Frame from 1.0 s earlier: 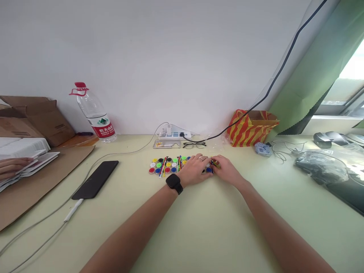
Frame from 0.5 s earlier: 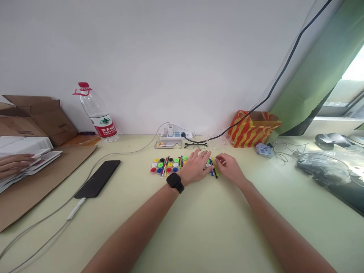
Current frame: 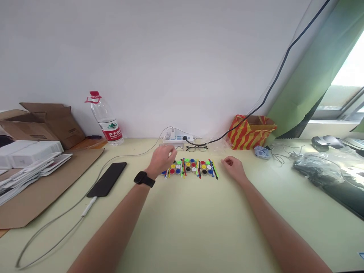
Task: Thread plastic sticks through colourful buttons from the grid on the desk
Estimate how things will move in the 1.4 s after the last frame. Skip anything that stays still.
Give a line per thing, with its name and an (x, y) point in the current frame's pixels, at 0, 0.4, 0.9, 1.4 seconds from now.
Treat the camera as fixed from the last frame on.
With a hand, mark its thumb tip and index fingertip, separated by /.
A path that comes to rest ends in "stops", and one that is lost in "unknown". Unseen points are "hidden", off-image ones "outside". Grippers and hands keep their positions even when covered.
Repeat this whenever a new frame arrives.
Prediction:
right hand: (223, 160)/(226, 164) (226, 164)/(226, 165) (225, 170)/(225, 166) (226, 172)/(225, 166)

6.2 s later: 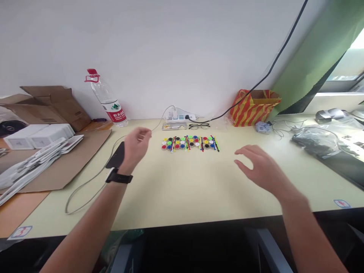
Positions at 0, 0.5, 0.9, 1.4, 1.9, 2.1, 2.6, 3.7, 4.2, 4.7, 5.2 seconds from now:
red button: (164, 147) (164, 147) (161, 148) (159, 147) (156, 144) (168, 148) (190, 155) (190, 160) (191, 156) stops
red plastic stick: hidden hidden hidden hidden (177, 134) (195, 137) (200, 153) (196, 161) (193, 158) stops
left hand: (152, 135)/(151, 135) (164, 148)/(163, 147) (163, 149)/(161, 149) (162, 149)/(159, 148) (160, 146)/(158, 143) (174, 151)/(172, 149) (194, 164)/(193, 157) (195, 163)/(194, 163) (190, 157)/(191, 158) stops
right hand: (235, 163)/(232, 156) (203, 158)/(202, 159) (170, 150)/(172, 150) (169, 151)/(171, 150) (181, 139)/(182, 142) (197, 140)/(197, 142) (206, 150)/(207, 149) (201, 162)/(199, 165) (201, 155)/(198, 154) (200, 157)/(196, 150) (202, 156)/(197, 148)

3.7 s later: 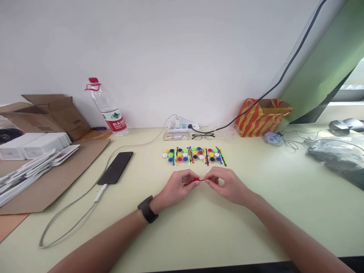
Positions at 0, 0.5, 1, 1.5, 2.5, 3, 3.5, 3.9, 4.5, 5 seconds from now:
red plastic stick: (202, 180) (199, 177) (197, 174) (199, 175) (199, 178) (200, 179) (199, 178) (198, 176) stops
left hand: (201, 183)/(200, 182) (196, 177)/(197, 176) (196, 176)/(196, 172) (197, 178)/(197, 174) (198, 180)/(198, 176) (198, 181)/(199, 178) (198, 178)/(196, 175) (197, 179)/(196, 176) (198, 179)/(196, 176) (194, 175)/(196, 171)
right hand: (209, 181)/(207, 186) (209, 173)/(205, 171) (208, 176)/(202, 167) (210, 175)/(205, 165) (203, 180)/(206, 179) (204, 178)/(206, 177) (219, 161)/(210, 161) (215, 164)/(213, 165) (214, 164)/(216, 170) (231, 153)/(222, 176)

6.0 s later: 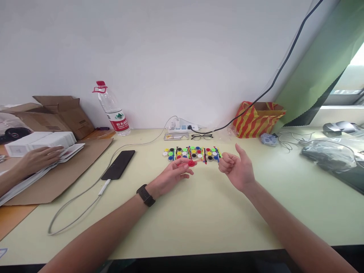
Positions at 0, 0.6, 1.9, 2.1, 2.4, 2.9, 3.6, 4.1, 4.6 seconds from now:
red button: (192, 164) (193, 165) (203, 176) (211, 176) (222, 175) hidden hidden hidden hidden
red plastic stick: (194, 162) (194, 163) (201, 175) (207, 176) (217, 174) (226, 168) hidden hidden hidden
blue button: (171, 159) (171, 159) (171, 159) (171, 159) (170, 159) (170, 159) (170, 159) (194, 180) (198, 183)
blue plastic stick: hidden hidden hidden hidden hidden hidden (170, 155) (201, 178) (204, 182)
left hand: (188, 166)/(191, 163) (189, 167)/(192, 164) (197, 177)/(199, 172) (197, 176)/(197, 174) (178, 162)/(180, 159) (173, 161)/(174, 161) (172, 161)/(173, 160) (194, 184)/(197, 181) (200, 190)/(202, 181)
right hand: (234, 145)/(236, 165) (243, 143)/(234, 162) (205, 178)/(206, 179) (214, 178)/(216, 179) (220, 176)/(224, 176) (229, 171)/(227, 168) (219, 171)/(219, 170) (206, 172)/(204, 166) (205, 178)/(205, 178)

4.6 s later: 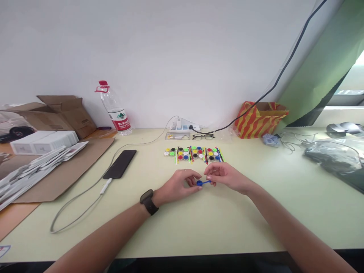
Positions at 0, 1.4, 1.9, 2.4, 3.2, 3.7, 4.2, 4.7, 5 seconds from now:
blue plastic stick: (206, 182) (206, 178) (204, 179) (198, 177) (198, 177) (198, 177) (198, 177) (198, 177) (200, 182)
left hand: (202, 190)/(203, 181) (197, 184)/(203, 184) (198, 186)/(205, 182) (198, 184)/(202, 172) (194, 174)/(195, 168) (240, 210)/(238, 184) (233, 206)/(233, 193) (170, 150)/(168, 145) (169, 153)/(167, 147)
right hand: (207, 179)/(206, 178) (209, 181)/(206, 184) (204, 179)/(203, 182) (207, 170)/(205, 169) (231, 150)/(206, 152) (234, 172)/(226, 142) (219, 183)/(225, 143) (210, 166)/(206, 160) (203, 182)/(199, 180)

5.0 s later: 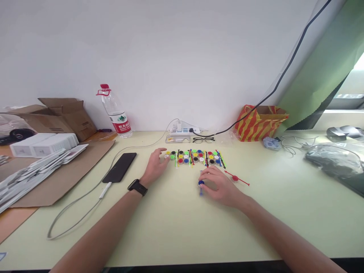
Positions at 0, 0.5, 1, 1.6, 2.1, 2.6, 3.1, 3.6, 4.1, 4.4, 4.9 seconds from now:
blue button: (201, 183) (206, 183) (226, 177) hidden hidden hidden hidden hidden hidden (232, 177) (232, 177)
blue plastic stick: (201, 188) (201, 184) (222, 173) hidden hidden hidden hidden hidden hidden (229, 173) (229, 173)
green button: (172, 157) (172, 157) (172, 157) (173, 159) (170, 157) hidden hidden hidden hidden (179, 167) (203, 179)
left hand: (169, 156)/(167, 150) (171, 159)/(170, 153) (171, 160)/(172, 153) (172, 161)/(174, 158) (171, 158)/(170, 157) (173, 161)/(176, 160) (174, 162)/(175, 161) (171, 161)/(172, 164) (168, 154)/(170, 156) (187, 168)/(188, 170) (182, 166)/(177, 167)
right hand: (204, 186)/(200, 185) (206, 185)/(206, 187) (225, 176)/(221, 169) (229, 173)/(224, 166) (215, 171)/(215, 163) (210, 177)/(209, 171) (208, 181)/(207, 175) (208, 182)/(207, 177) (208, 183)/(206, 178) (206, 177)/(203, 167) (203, 176)/(202, 178)

